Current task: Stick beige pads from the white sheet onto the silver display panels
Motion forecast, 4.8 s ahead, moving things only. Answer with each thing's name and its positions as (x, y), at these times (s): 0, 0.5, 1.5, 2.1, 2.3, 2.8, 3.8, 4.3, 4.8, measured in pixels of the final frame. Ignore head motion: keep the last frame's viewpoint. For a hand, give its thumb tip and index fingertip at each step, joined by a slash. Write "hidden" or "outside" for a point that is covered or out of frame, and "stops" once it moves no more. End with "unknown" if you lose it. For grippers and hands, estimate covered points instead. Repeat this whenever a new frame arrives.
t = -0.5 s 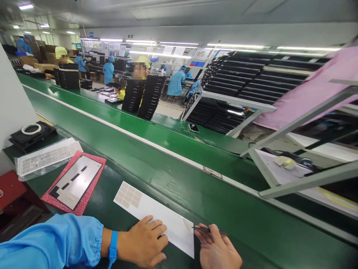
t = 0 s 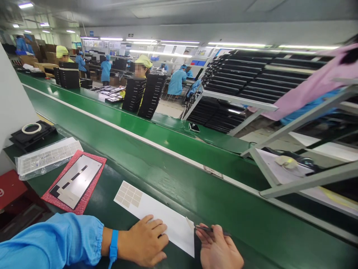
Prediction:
black tweezers: (206, 229) (207, 229) (205, 224) (205, 213) (210, 217) (207, 213) (206, 213) (202, 220) (203, 220)
small beige pad: (190, 223) (191, 223) (189, 219) (188, 208) (193, 209) (190, 206) (189, 206) (186, 214) (186, 216)
left hand: (168, 260)/(163, 239) (167, 257)/(164, 237) (164, 250)/(165, 235) (163, 233)/(166, 224) (166, 230)/(168, 220) (167, 230)/(168, 218) (162, 229)/(164, 221) (162, 241)/(161, 229) (163, 245)/(162, 231)
right hand: (210, 223)/(213, 229) (213, 223)/(214, 228) (216, 219)/(212, 223) (220, 208)/(214, 216) (223, 206)/(215, 212) (222, 206)/(215, 210) (219, 205)/(212, 212) (213, 215)/(207, 219) (213, 217)/(209, 221)

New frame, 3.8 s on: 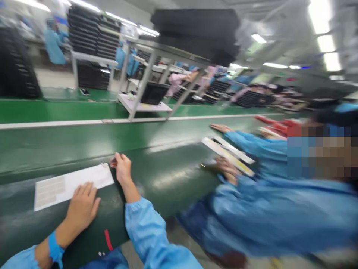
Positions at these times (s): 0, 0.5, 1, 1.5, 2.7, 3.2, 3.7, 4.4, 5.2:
small beige pad: (105, 165) (106, 171) (107, 172) (107, 168) stops
left hand: (98, 197)/(97, 190) (102, 204)/(99, 196) (104, 206)/(100, 197) (97, 200)/(98, 195) stops
right hand: (115, 151)/(116, 157) (115, 159)/(117, 163) (116, 160)/(118, 163) (117, 155)/(116, 161) stops

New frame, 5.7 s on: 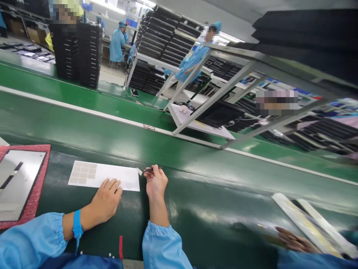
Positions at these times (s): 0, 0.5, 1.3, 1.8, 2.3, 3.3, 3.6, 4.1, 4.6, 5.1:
black tweezers: (149, 170) (149, 170) (148, 168) (148, 168) (148, 168) (149, 169) (148, 168) (149, 169) (149, 163) (149, 162)
small beige pad: (139, 172) (139, 172) (138, 170) (139, 170) (139, 169) (139, 170) (139, 170) (140, 170) (139, 164) (138, 161)
left hand: (119, 196)/(121, 191) (118, 197)/(121, 192) (118, 193)/(121, 188) (118, 193)/(121, 188) (118, 193)/(121, 188) (119, 194)/(121, 189) (118, 194)/(121, 189) (118, 194)/(121, 189) (118, 188)/(120, 182) (119, 186)/(121, 180)
right hand: (155, 162)/(152, 168) (155, 163)/(152, 168) (155, 161)/(152, 166) (155, 161)/(152, 166) (155, 161)/(152, 166) (156, 161)/(152, 167) (156, 162)/(152, 167) (156, 161)/(152, 167) (157, 155)/(152, 161) (156, 155)/(153, 159)

